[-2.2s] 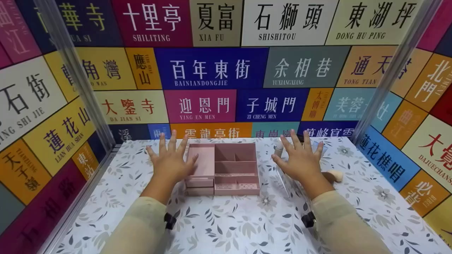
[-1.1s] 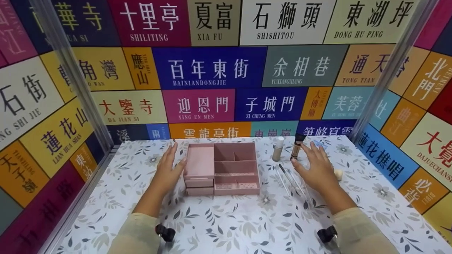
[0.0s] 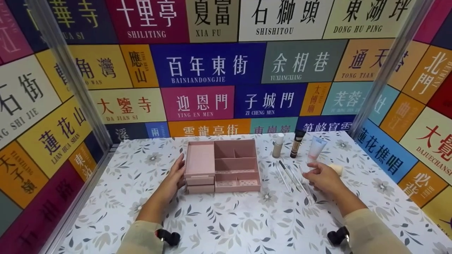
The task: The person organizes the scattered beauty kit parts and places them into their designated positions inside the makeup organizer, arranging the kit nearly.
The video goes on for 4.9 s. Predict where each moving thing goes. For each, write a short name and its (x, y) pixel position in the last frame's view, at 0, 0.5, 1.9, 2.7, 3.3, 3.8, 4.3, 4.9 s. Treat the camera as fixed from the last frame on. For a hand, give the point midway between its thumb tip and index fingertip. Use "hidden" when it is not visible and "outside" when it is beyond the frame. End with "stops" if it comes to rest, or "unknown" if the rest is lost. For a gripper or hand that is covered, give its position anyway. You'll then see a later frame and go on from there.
slim white makeup brush with gold ferrule: (304, 186) (306, 184) (309, 184) (281, 172) (259, 167) (240, 160) (222, 155) (203, 149)
right hand: (309, 166) (311, 173) (310, 173) (284, 163) (262, 158) (242, 152) (224, 147) (206, 141)

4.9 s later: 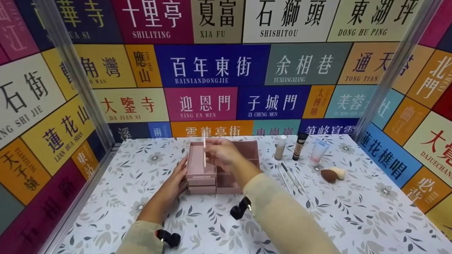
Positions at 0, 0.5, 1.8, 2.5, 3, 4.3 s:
slim white makeup brush with gold ferrule: (205, 150) (194, 158) stops
right hand: (208, 142) (199, 148) (214, 147) (263, 156) (293, 157) (306, 168)

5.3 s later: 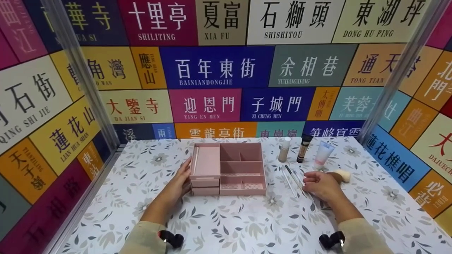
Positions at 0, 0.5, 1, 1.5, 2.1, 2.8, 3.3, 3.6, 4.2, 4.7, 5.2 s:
slim white makeup brush with silver ferrule: (305, 186) (305, 186) (308, 183) (307, 180) (297, 177) (283, 175) (270, 173) (255, 166) (232, 158) (213, 153) (203, 155)
right hand: (307, 178) (308, 178) (311, 173) (310, 170) (300, 164) (286, 164) (273, 164) (258, 158) (235, 151) (218, 146) (208, 147)

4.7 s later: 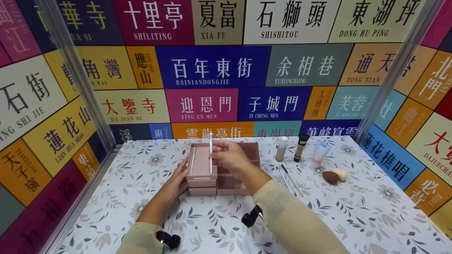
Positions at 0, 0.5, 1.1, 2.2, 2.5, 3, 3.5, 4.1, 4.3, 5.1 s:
slim white makeup brush with silver ferrule: (210, 153) (200, 156) (197, 159) stops
right hand: (215, 146) (205, 147) (202, 152) (218, 150) (234, 156) (257, 158) (284, 157) (297, 158) (298, 160) (296, 168)

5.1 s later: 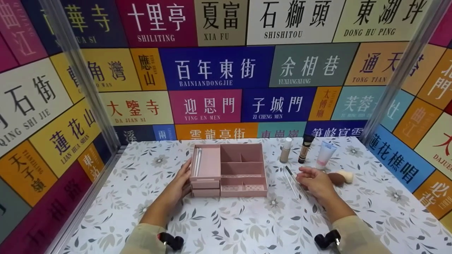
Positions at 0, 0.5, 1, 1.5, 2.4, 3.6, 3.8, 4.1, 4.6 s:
slim beige makeup brush with dark tip: (296, 181) (296, 181) (295, 182) (297, 181) (299, 177) (283, 165) (279, 167) (272, 168) (256, 168)
right hand: (301, 170) (300, 175) (300, 177) (301, 177) (303, 171) (287, 159) (283, 161) (276, 163) (260, 163)

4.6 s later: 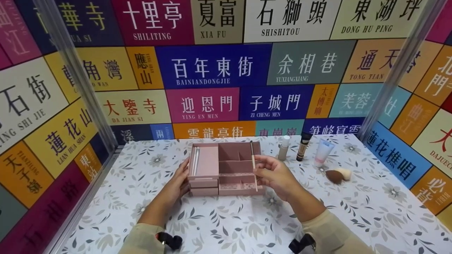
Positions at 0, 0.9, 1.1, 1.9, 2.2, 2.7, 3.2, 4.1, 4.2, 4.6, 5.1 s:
slim beige makeup brush with dark tip: (254, 166) (221, 160) (215, 158) (205, 153) (205, 154) (201, 159) stops
right hand: (258, 161) (224, 154) (218, 151) (209, 149) (209, 150) (210, 151) (213, 149) (264, 154) (268, 154) (284, 154) (296, 155)

